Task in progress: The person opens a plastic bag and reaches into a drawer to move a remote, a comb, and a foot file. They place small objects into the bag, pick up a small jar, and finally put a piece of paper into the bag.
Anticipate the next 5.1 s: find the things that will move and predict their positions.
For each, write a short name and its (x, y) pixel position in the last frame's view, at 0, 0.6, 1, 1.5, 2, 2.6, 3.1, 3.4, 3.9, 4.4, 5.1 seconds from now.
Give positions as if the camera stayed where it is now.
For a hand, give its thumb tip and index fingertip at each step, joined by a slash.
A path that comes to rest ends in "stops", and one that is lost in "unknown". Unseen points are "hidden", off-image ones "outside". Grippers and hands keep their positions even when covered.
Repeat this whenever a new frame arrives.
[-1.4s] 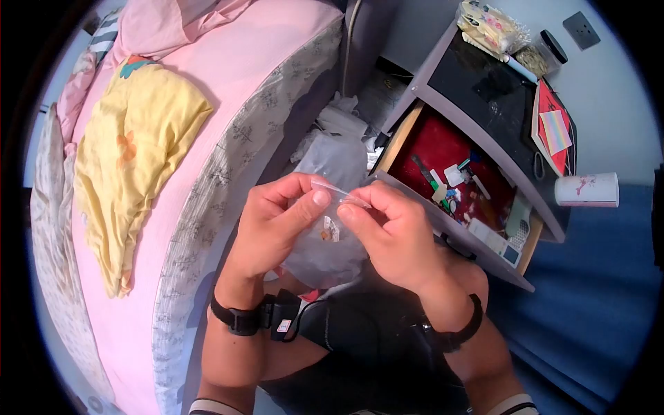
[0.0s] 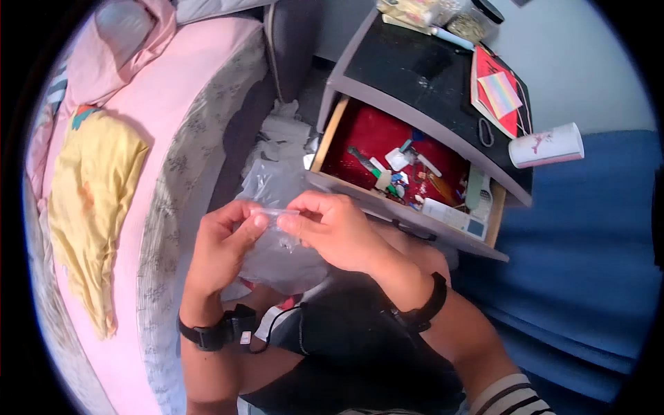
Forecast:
left hand: (264, 218)/(266, 223) (261, 198)/(267, 202) (271, 199)/(273, 203) (270, 192)/(269, 198) (279, 194)/(277, 202) (282, 195)/(281, 200) (288, 195)/(282, 205) (289, 196)/(287, 199) (284, 196)/(284, 199) stops
right hand: (285, 225)/(289, 222) (399, 164)/(396, 153) (391, 172)/(394, 165) (373, 165)/(376, 162) (389, 130)/(386, 122) (414, 169)/(414, 162) (406, 176)/(392, 164) (406, 184)/(403, 175) (438, 195)/(443, 192) (438, 163)/(438, 162) (406, 182)/(393, 160)

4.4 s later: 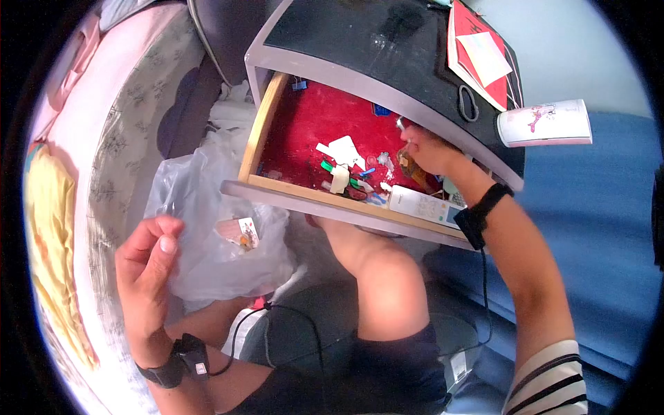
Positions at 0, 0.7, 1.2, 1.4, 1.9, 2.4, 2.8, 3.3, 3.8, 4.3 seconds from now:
green and white pen: (339, 174) (339, 174) (339, 174) (339, 174) (339, 174) (339, 174) (339, 174) (339, 174) (329, 110) (312, 84)
white square card: (343, 149) (343, 149) (335, 124) (351, 132) (357, 135) (349, 139) (354, 111) (352, 126) hidden hidden
white paper scraps: (330, 151) (330, 151) (330, 151) (330, 151) (330, 151) (330, 151) (330, 151) (330, 151) (330, 151) (319, 126)
left hand: (171, 236)/(180, 232) (179, 234)/(185, 232) (173, 236)/(181, 234) (171, 236)/(179, 234) (180, 232)/(187, 233) (177, 234)/(184, 229) (176, 239)/(183, 242) (180, 237)/(186, 238) (184, 239)/(190, 233) (191, 237)/(195, 236)
right hand: (408, 142)/(408, 140) (366, 171)/(347, 144) (349, 130)/(344, 131) (379, 125)/(375, 127) (364, 147)/(359, 128) (363, 145)/(367, 143) (383, 116)/(376, 120) (351, 141)/(345, 122) (322, 113)/(331, 119) (322, 150)/(331, 137)

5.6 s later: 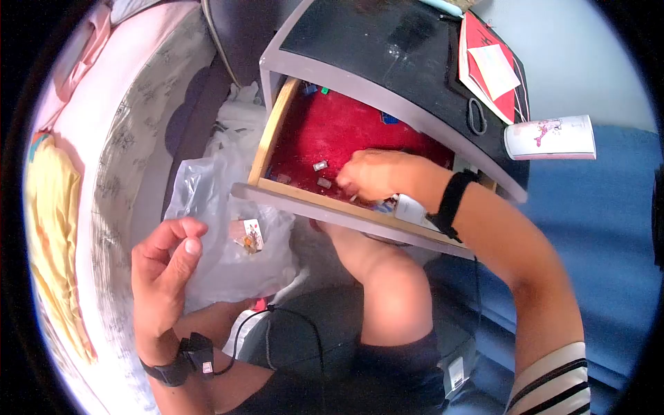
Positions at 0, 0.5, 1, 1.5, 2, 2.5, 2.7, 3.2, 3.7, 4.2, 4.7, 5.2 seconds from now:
large translucent plastic bag: (232, 234) (232, 234) (232, 234) (232, 234) (232, 234) (232, 234) (232, 234) (232, 234) (212, 246) (219, 247) (222, 246) (222, 243)
white paper scraps: hidden (304, 166) hidden hidden hidden (359, 152) (377, 159) (252, 259) hidden hidden hidden hidden
left hand: (197, 240)/(201, 238) (205, 236)/(207, 236) (202, 241)/(205, 237) (200, 239)/(203, 236) (190, 243)/(194, 240) (180, 249)/(187, 245) (174, 252)/(181, 247) (152, 295)/(160, 274) (112, 343)/(140, 289) (121, 335)/(150, 284) (136, 297)/(171, 257) (133, 306)/(167, 260)
right hand: (360, 190)/(359, 191) (315, 164)/(305, 165) (304, 175)/(280, 172) (290, 177)/(284, 176) (304, 185)/(304, 182) (351, 164)/(345, 153) (369, 181)/(360, 165) (251, 293)/(238, 268) (209, 266)/(202, 251) (332, 233)/(326, 230) (354, 164)/(351, 156) (341, 185)/(342, 177)

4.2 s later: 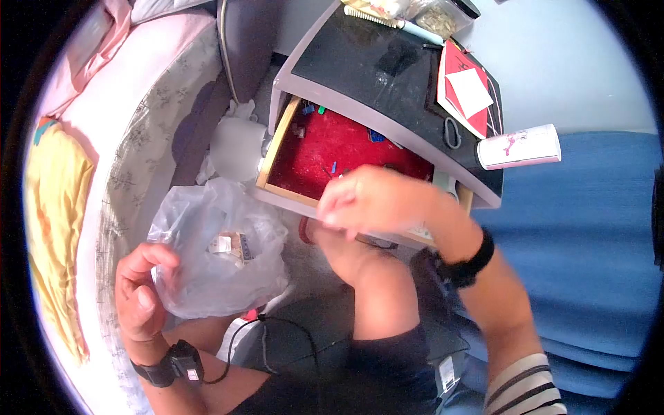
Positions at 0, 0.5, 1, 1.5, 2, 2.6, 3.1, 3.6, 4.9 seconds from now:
left hand: (145, 298)/(172, 261) (169, 262)/(194, 238) (165, 269)/(191, 240) (122, 285)/(155, 249) (146, 267)/(179, 241) (153, 266)/(186, 239) (149, 270)/(181, 239) (147, 279)/(185, 244) (166, 273)/(197, 239)
right hand: (334, 224)/(327, 223) (346, 175)/(343, 169) (338, 189)/(338, 184) (319, 261)/(315, 250) (361, 198)/(360, 189) (386, 191)/(387, 185) (393, 190)/(397, 183) (362, 171)/(360, 170) (378, 175)/(378, 174)

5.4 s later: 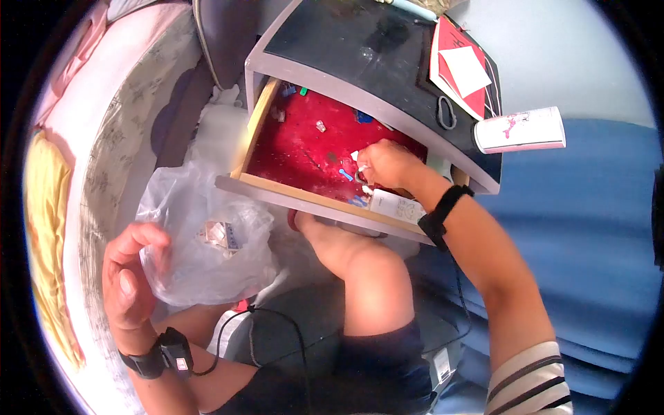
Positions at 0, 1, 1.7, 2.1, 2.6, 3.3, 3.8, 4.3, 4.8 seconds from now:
large translucent plastic bag: (205, 237) (180, 256) (227, 240) (228, 228) (215, 229) (213, 229) (220, 235) (226, 233) (239, 233)
white remote control: (397, 207) (397, 207) (399, 209) (369, 181) (309, 139) (287, 134) stops
left hand: (123, 283)/(163, 239) (71, 307)/(109, 264) (94, 279)/(129, 248) (105, 277)/(145, 246) (100, 286)/(138, 256) (109, 290)/(147, 263) (110, 294)/(151, 261) (106, 284)/(139, 252) (119, 271)/(152, 238)
right hand: (369, 169)/(367, 167) (331, 216)/(326, 204) (432, 224)/(428, 210) (399, 196)/(397, 191) (314, 152)/(317, 159) (304, 128)/(308, 123) (357, 161)/(353, 151) (371, 182)/(368, 177) (416, 218)/(414, 200)

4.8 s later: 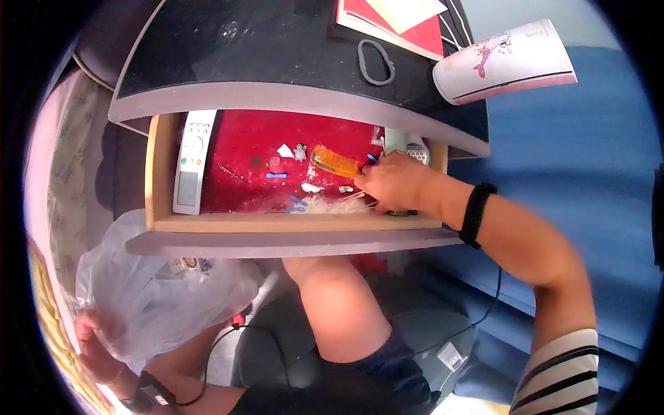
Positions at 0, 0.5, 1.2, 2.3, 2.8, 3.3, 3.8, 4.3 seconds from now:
large translucent plastic bag: (161, 290) (164, 289) (156, 293) (96, 395) (120, 377) (140, 287) (142, 279) (145, 281)
right hand: (380, 208)/(374, 186) (368, 194)/(367, 183) (346, 194)/(349, 191) (140, 316)/(134, 297) (313, 309)/(306, 283) (390, 172)/(391, 158) (389, 146)/(389, 139) (382, 145)/(385, 135)

